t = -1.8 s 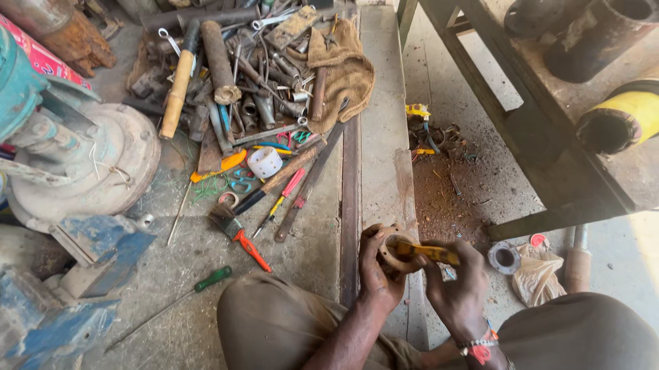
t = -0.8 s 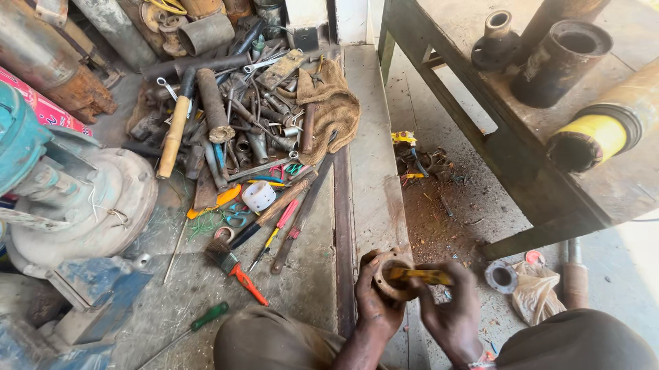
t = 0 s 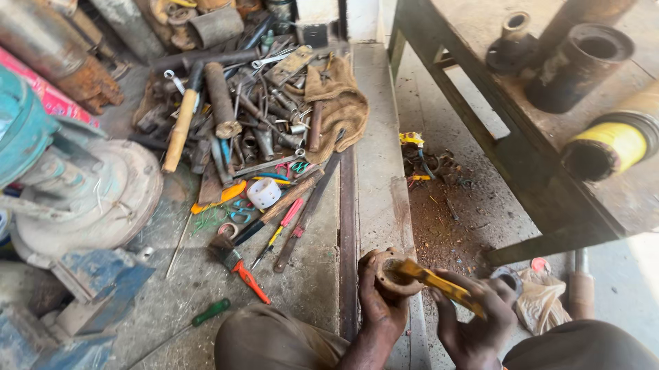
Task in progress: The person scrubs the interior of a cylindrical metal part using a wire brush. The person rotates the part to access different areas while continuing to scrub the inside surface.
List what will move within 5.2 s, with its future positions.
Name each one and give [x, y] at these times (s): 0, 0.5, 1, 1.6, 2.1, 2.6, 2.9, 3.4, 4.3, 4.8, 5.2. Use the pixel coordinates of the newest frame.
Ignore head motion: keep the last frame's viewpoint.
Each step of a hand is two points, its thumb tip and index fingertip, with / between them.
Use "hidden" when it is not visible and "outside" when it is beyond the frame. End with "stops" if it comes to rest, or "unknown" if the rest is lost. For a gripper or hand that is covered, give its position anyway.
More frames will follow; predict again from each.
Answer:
yellow-handled brush: [440, 283] [416, 279] [442, 280] [433, 276] [434, 282] [423, 279] [415, 279] [439, 287] [409, 285] [430, 282] [432, 284]
left hand: [373, 265]/[383, 254] [380, 264]/[379, 253] [380, 262]/[381, 252] [383, 265]/[380, 251] [387, 268]/[383, 258] [380, 265]/[377, 255] [376, 261]/[380, 251] [366, 251]/[383, 244] [370, 257]/[384, 253] stops
right hand: [427, 287]/[448, 285] [422, 288]/[432, 280] [430, 286]/[437, 283] [431, 285]/[448, 276] [430, 292]/[439, 285] [427, 288]/[436, 278] [424, 289]/[432, 281] [437, 291]/[454, 293] [424, 294]/[429, 292] [431, 296]/[442, 299] [432, 298]/[445, 303]

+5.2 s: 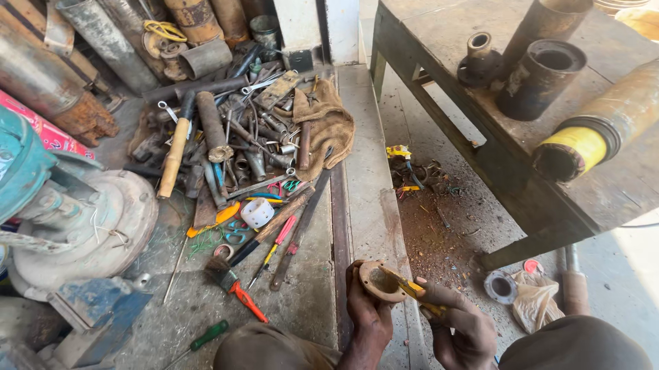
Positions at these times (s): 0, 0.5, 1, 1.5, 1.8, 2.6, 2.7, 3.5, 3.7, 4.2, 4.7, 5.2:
yellow-handled brush: [414, 290] [398, 290] [416, 286] [394, 289] [398, 290] [399, 290] [410, 288] [400, 292] [416, 284] [401, 286] [417, 286] [397, 291]
right hand: [415, 304]/[427, 308] [416, 303]/[420, 302] [419, 303]/[430, 302] [412, 303]/[411, 303] [412, 298]/[418, 294] [416, 305]/[418, 305] [417, 305]/[423, 309] [423, 307]/[425, 308] [424, 303]/[431, 305] [418, 300]/[423, 302] [423, 304]/[431, 311] [422, 307]/[418, 306]

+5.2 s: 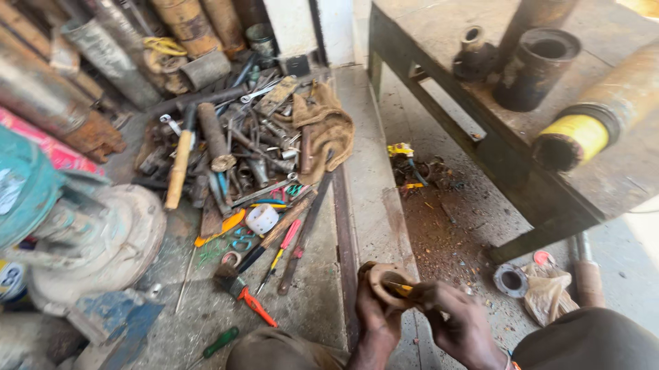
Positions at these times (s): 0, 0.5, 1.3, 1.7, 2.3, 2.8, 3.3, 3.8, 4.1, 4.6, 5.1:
rusty flanged cylindrical metal part: [392, 286] [395, 281] [396, 285] [401, 287] [401, 282] [406, 282] stops
yellow-handled brush: [406, 290] [417, 284] [432, 291] [424, 290] [429, 289] [422, 287] [425, 283] [439, 288] [433, 287] [442, 290] [426, 288]
left hand: [369, 270]/[385, 262] [365, 272]/[376, 261] [362, 275]/[382, 264] [364, 278]/[384, 266] [370, 273]/[386, 263] [378, 271]/[391, 261] [372, 270]/[391, 265] [372, 272]/[393, 264] [378, 271]/[398, 265] stops
right hand: [431, 305]/[426, 305] [428, 300]/[437, 300] [428, 296]/[442, 282] [426, 294]/[442, 284] [427, 294]/[439, 284] [431, 292]/[442, 283] [426, 285]/[444, 268] [431, 292]/[462, 275] [432, 293]/[460, 277] [436, 296]/[453, 285] [431, 297]/[456, 281]

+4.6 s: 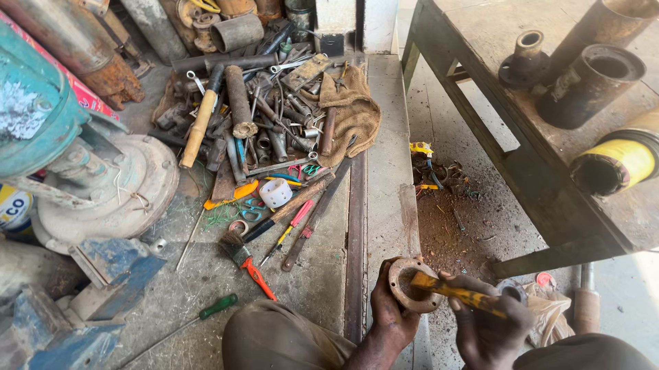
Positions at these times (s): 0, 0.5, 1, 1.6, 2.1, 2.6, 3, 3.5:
yellow-handled brush: [455, 293] [437, 289] [454, 293] [431, 294] [433, 286] [434, 290] [439, 291] [443, 294]
right hand: [447, 297]/[469, 289] [441, 298]/[471, 286] [447, 302]/[479, 291] [439, 303]/[458, 292] [427, 292]/[454, 278] [434, 297]/[455, 284] stops

